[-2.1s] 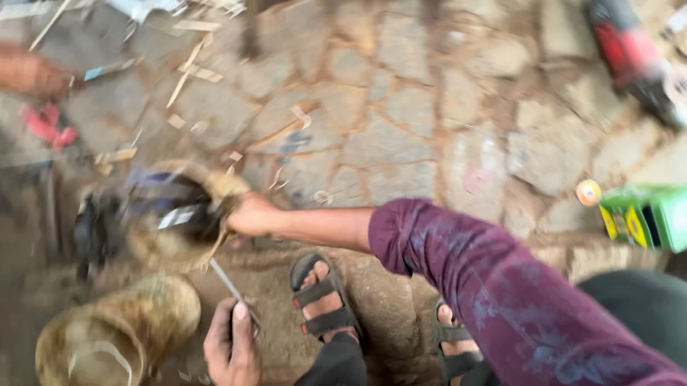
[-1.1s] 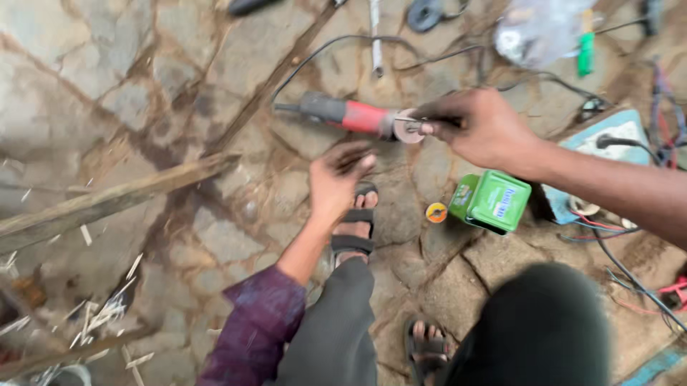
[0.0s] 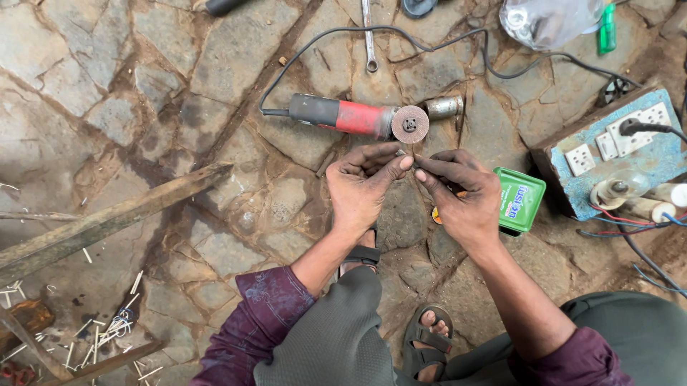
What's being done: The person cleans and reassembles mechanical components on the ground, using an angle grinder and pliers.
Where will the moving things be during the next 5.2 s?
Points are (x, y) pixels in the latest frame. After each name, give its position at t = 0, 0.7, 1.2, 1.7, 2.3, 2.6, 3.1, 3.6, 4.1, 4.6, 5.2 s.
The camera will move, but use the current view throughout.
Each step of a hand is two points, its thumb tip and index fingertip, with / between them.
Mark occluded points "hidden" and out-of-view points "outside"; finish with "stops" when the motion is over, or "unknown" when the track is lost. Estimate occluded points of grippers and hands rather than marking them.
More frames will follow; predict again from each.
red angle grinder: (359, 117) (359, 117) (359, 117) (356, 115) (571, 141) (668, 98) (449, 29) (456, 66) stops
thin metal rod: (414, 162) (399, 170) (386, 201) (299, 200) (288, 210) (303, 170) (305, 125) hidden hidden hidden hidden
short metal pin: (403, 152) (377, 156) (374, 189) hidden hidden hidden hidden hidden hidden hidden hidden
green tin box: (512, 205) (512, 205) (512, 205) (512, 205) (512, 205) (512, 205) (512, 205) (512, 205) (512, 205) (530, 210) (538, 219)
green tin lid: (517, 200) (517, 200) (517, 200) (517, 200) (517, 200) (517, 200) (531, 171) (539, 153) (526, 207) (557, 216) (558, 217)
left hand: (405, 161)/(396, 146) (381, 163)/(374, 155) (375, 193)/(371, 186) (273, 185)/(268, 182) (267, 190)/(264, 183) (307, 164)/(307, 156) (313, 123)/(312, 116) (326, 128)/(324, 121) (392, 174)/(393, 166) (460, 187)/(461, 179) (411, 169)/(407, 161)
right hand: (419, 174)/(420, 157) (406, 181)/(410, 167) (389, 208)/(394, 200) (350, 94)/(336, 117) (541, 174)/(560, 149) (609, 130)/(673, 82) (448, 60)/(468, 17) (537, 182)/(553, 180) (473, 235)/(494, 222) (494, 222)/(575, 198) (512, 225)/(578, 213)

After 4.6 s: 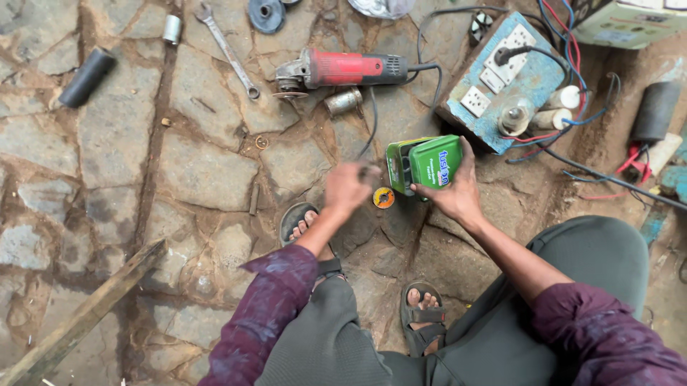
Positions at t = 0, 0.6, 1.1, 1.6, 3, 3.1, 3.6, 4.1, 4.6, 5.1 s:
red-handled pliers: hidden hidden hidden hidden (141, 41) (156, 75) (264, 145) (274, 154) (269, 152) (271, 149)
thin metal rod: hidden hidden hidden hidden (186, 178) (184, 175) (164, 120) (162, 122) (172, 130) (175, 124)
hollow metal cylinder: hidden hidden outside outside (183, 79) (190, 109) (199, 128) stops
green tin box: (416, 167) (452, 166) (422, 181) stops
green tin lid: (437, 163) (463, 156) (446, 173) stops
left hand: (372, 170)/(372, 162) (323, 175)/(319, 169) (164, 95)/(164, 104) (180, 126)/(179, 134) (189, 171)/(191, 166) (189, 166)/(184, 162) (178, 119)/(170, 117) (172, 149)/(153, 118) (182, 132)/(163, 125) (183, 126)/(172, 120)
right hand: (414, 187)/(467, 134) (442, 178)/(488, 141) (331, 90)/(360, 84) outside (189, 61)/(205, 35) (193, 93)/(212, 73) (298, 173)/(301, 169) (306, 183)/(319, 175) (307, 179)/(314, 168) (311, 170)/(316, 160)

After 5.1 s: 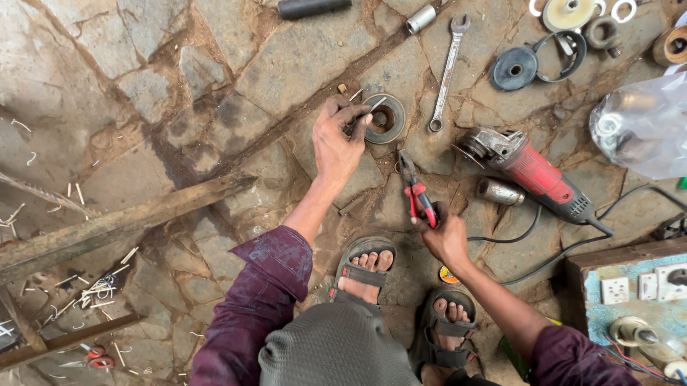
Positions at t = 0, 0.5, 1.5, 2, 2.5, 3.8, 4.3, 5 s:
red angle grinder: (530, 173) (523, 164) (445, 146) (483, 158) (496, 140) (464, 142) stops
thin metal rod: (368, 113) (346, 120) (346, 120) (346, 120) (354, 118) (379, 126) stops
left hand: (370, 117)/(366, 105) (365, 129)/(355, 116) (472, 177)/(472, 167) (506, 199)/(506, 184) (342, 128)/(324, 122) (363, 136)/(362, 134) stops
right hand: (418, 222)/(428, 215) (519, 193)/(554, 162) (479, 241)/(479, 224) (516, 191)/(492, 151) (482, 154)/(484, 136) (450, 156)/(451, 139) stops

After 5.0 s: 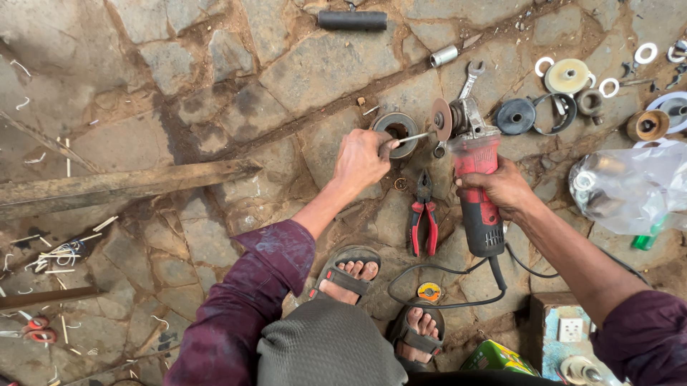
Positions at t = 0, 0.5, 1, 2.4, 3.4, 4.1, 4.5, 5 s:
red angle grinder: (477, 174) (541, 176) (538, 180) (544, 195) (537, 196) (525, 184) (469, 159) (447, 155)
thin metal rod: (409, 138) (413, 126) (404, 117) (424, 96) (405, 111) (396, 115) (381, 118) (350, 130)
left hand: (389, 143)/(390, 143) (384, 134)/(379, 135) (369, 117)/(357, 136) (401, 119)/(394, 111) (372, 130)/(370, 123) (374, 133)/(372, 128) (366, 134)/(366, 129) (360, 134)/(360, 131)
right hand: (464, 181)/(463, 167) (528, 181)/(526, 166) (528, 187)/(527, 173) (530, 200)/(529, 186) (525, 202)/(525, 185) (511, 194)/(512, 179) (459, 169)/(459, 151) (441, 168)/(435, 152)

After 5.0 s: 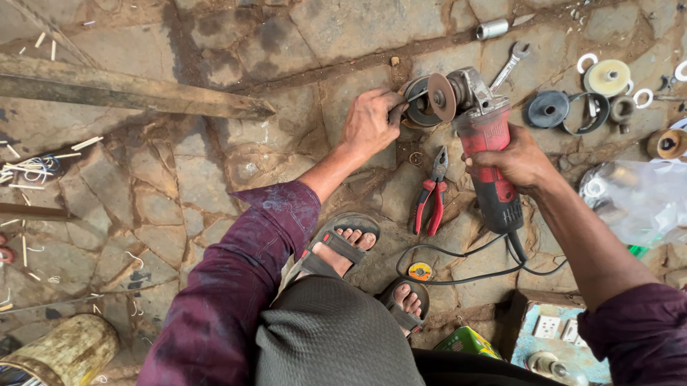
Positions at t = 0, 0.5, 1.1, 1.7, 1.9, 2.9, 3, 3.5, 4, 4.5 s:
red angle grinder: (485, 148) (484, 148) (484, 145) (486, 146) (485, 146) (483, 146) (483, 146) (508, 160) (577, 222) (595, 243)
red-handled pliers: (434, 190) (434, 190) (434, 190) (434, 190) (434, 190) (434, 190) (434, 190) (434, 190) (434, 190) (448, 185)
thin metal rod: (414, 98) (415, 100) (416, 100) (416, 101) (416, 100) (415, 100) (415, 101) (430, 101) (453, 113) (461, 110)
left hand: (401, 106)/(402, 102) (402, 109)/(402, 104) (402, 109)/(403, 105) (402, 110)/(403, 106) (402, 110)/(404, 105) (399, 112)/(402, 105) (399, 111)/(403, 105) (406, 112)/(407, 105) (431, 122)/(438, 115) (465, 216)/(455, 199)
right hand: (477, 161)/(473, 142) (472, 162)/(472, 141) (474, 160)/(473, 139) (474, 158)/(474, 140) (473, 158)/(473, 138) (470, 160)/(473, 140) (470, 160)/(473, 140) (493, 170)/(494, 149) (562, 228)/(563, 208) (580, 247)/(580, 225)

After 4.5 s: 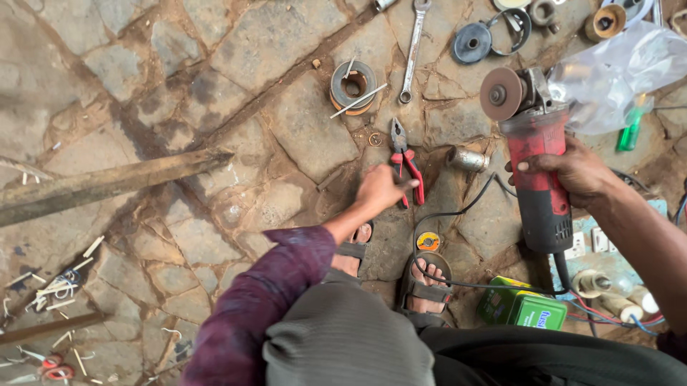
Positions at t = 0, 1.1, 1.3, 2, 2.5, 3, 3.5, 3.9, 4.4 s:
red-handled pliers: (404, 160) (335, 163) (386, 162) (333, 83) (306, 172) (268, 147) (275, 157) (259, 147) (255, 144)
thin metal rod: (359, 101) (359, 101) (359, 101) (373, 91) (326, 142) (330, 130) stops
left hand: (416, 183)/(404, 171) (337, 202)/(349, 174) (386, 199)/(411, 155) (351, 105)/(336, 93) (335, 159)/(333, 168) (263, 170)/(258, 164) (284, 183)/(254, 186) (270, 173)/(242, 171) (247, 169)/(232, 160)
right hand: (523, 168)/(520, 148) (525, 164)/(524, 144) (523, 166)/(520, 150) (531, 166)/(527, 148) (533, 165)/(525, 152) (529, 170)/(525, 155) (524, 172)/(518, 162) stops

